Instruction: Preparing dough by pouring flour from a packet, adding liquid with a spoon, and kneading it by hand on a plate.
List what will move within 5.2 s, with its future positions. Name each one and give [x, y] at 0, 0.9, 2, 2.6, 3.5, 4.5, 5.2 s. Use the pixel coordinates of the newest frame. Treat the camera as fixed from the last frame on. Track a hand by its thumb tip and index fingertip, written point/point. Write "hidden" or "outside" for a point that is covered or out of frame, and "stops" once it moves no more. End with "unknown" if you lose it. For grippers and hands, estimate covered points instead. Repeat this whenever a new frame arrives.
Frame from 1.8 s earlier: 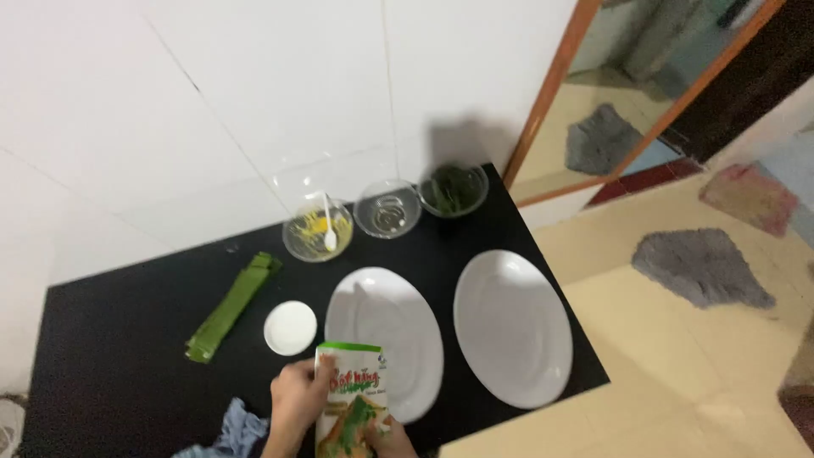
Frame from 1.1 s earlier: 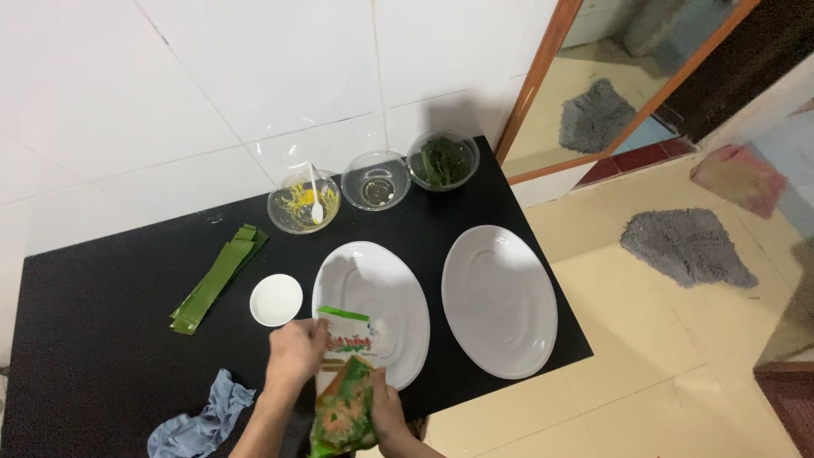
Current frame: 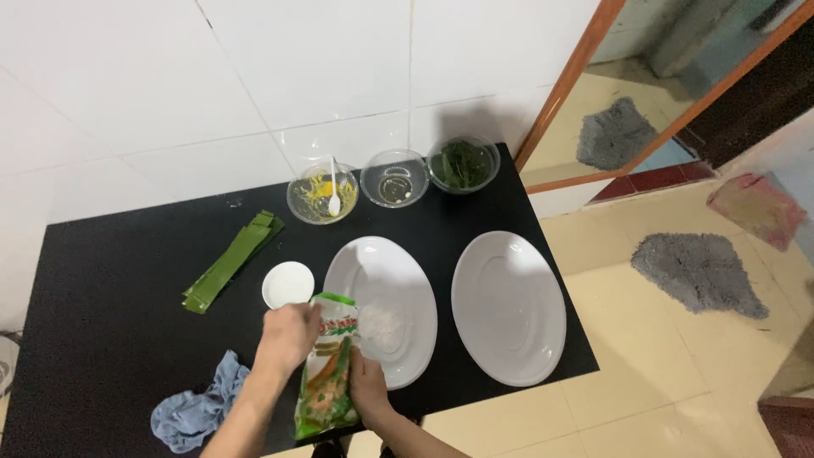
green and white flour packet: [327, 366] [363, 355] [341, 376] [333, 377] [345, 333] [328, 326] [333, 359]
left hand: [319, 307]/[306, 336] [368, 296]/[352, 312] [331, 320]/[316, 345] [326, 317]/[312, 338] [362, 278]/[349, 293] [336, 272]/[320, 287] [336, 301]/[326, 321]
right hand: [354, 344]/[359, 379] [392, 348]/[374, 376] [370, 366]/[370, 394] [362, 361]/[359, 391] [368, 320]/[366, 354] [346, 313]/[343, 341] [374, 317]/[327, 330]

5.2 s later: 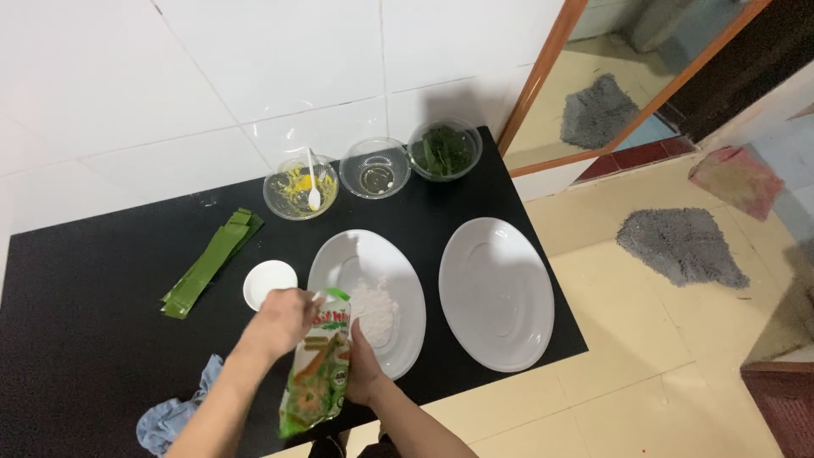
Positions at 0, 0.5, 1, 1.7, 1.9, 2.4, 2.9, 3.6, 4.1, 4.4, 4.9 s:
green and white flour packet: [318, 363] [325, 371] [344, 379] [339, 403] [341, 406] [332, 404] [322, 395] [273, 384] [269, 393] [267, 393] [196, 354]
left hand: [318, 302]/[309, 324] [315, 319]/[312, 336] [344, 317]/[325, 335] [344, 342]/[341, 350] [336, 350]/[333, 353] [344, 342]/[340, 337] [311, 332]/[310, 340] [246, 365]/[258, 362] [235, 374]/[246, 372] [240, 379]/[252, 371] [185, 358]/[201, 350]
right hand: [358, 316]/[310, 332] [346, 334]/[330, 341] [374, 346]/[350, 356] [370, 360]/[352, 356] [367, 357]/[346, 359] [353, 344]/[334, 361] [344, 350]/[330, 365] [294, 394]/[314, 386] [300, 410]/[309, 400] [296, 403]/[301, 401] [264, 366]/[245, 377]

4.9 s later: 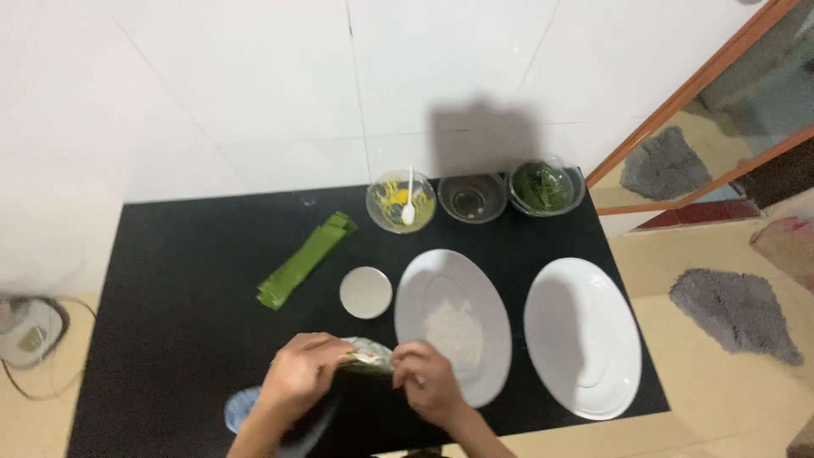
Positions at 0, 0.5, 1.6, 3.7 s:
green and white flour packet: [364, 356] [321, 226] [328, 171] [321, 175]
left hand: [339, 356]/[350, 351] [282, 176]/[295, 185] [293, 148]/[298, 131] [428, 207]/[440, 199]
right hand: [412, 377]/[399, 386] [391, 322]/[372, 354] [410, 425]/[405, 431] [502, 351]/[493, 353]

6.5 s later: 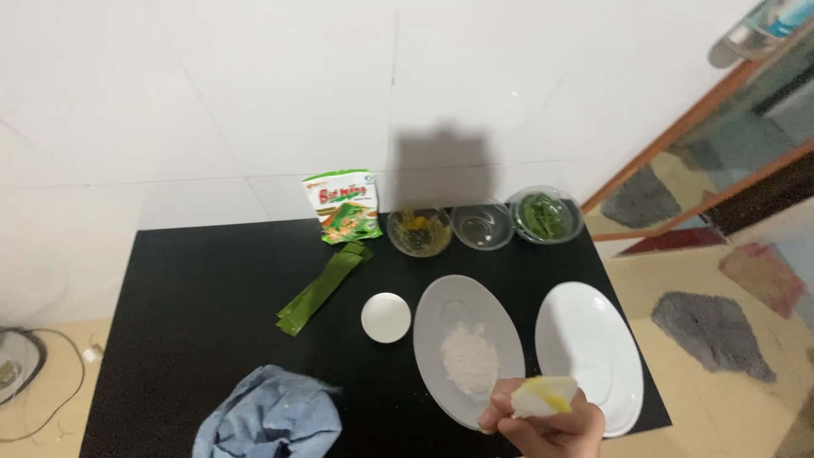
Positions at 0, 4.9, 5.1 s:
white plastic spoon: [544, 398] [437, 351] [455, 344]
blue cloth: hidden [423, 350] [453, 364]
right hand: [499, 412]/[498, 394] [457, 385]/[444, 402] [484, 404]/[489, 437]

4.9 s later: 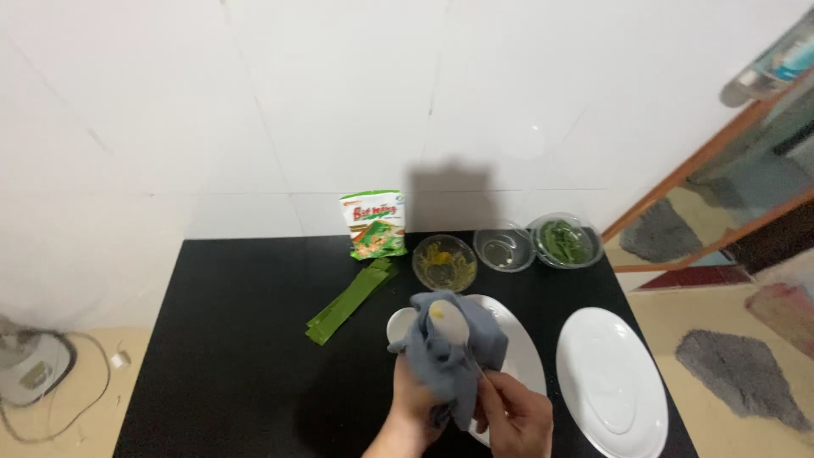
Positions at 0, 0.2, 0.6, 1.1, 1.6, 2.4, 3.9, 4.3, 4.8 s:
white plastic spoon: [463, 346] [480, 340] [516, 362] [573, 317] [479, 334] [397, 401] [450, 432] [510, 445] [488, 401]
blue cloth: [448, 350] [470, 359] [459, 336] [405, 324] [416, 318] [254, 359] outside [420, 386] outside
left hand: [471, 442]/[455, 419] [488, 354]/[476, 341] [477, 337]/[478, 309] [403, 292]/[417, 263] [404, 347]/[438, 259] [272, 359]/[266, 360] outside [417, 445]/[418, 403] outside
right hand: [481, 377]/[469, 394] [506, 396]/[511, 426] [542, 391]/[538, 408] [576, 367]/[579, 395] [473, 402]/[465, 412] [411, 436]/outside outside outside [488, 445]/outside

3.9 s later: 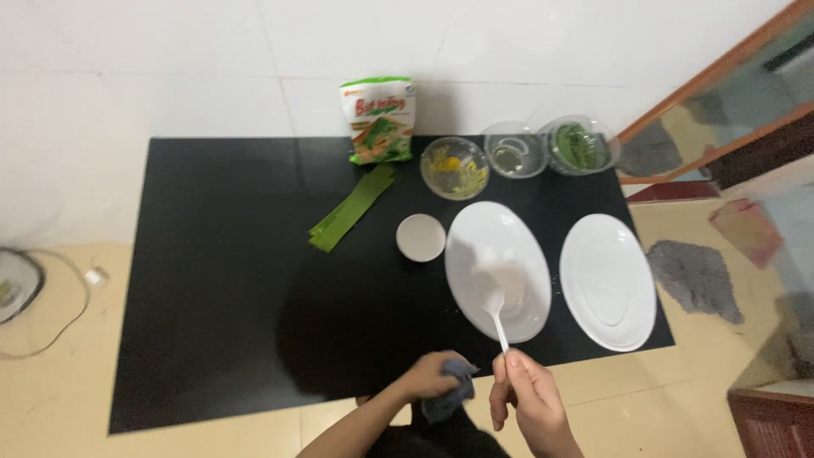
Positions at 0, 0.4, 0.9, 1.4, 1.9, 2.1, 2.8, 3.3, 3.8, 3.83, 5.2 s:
white plastic spoon: [497, 318] [553, 328] [530, 291] [445, 294] [505, 281] [514, 280] [430, 230] [419, 239] [419, 242] [419, 243] [485, 251]
blue cloth: [446, 388] [428, 287] [423, 366] [299, 315] stops
left hand: [451, 377]/[466, 361] [433, 337]/[433, 301] [401, 368]/[420, 354] [446, 334]/[456, 323] [518, 299]/[518, 299] [505, 267]/[512, 266] [425, 236]/[423, 238] [414, 243]/[412, 241] [410, 248]/[409, 246] [409, 248]/[408, 246] [479, 255]/[477, 253]
right hand: [511, 353]/[499, 385] [560, 367]/[542, 399] [532, 329]/[519, 355] [453, 324]/[448, 348] [517, 304]/[523, 323] [563, 288]/[556, 303] [563, 311]/[564, 312] [546, 306]/[541, 310] [535, 352]/[538, 362] [537, 363]/[541, 371] [545, 325]/[538, 332]

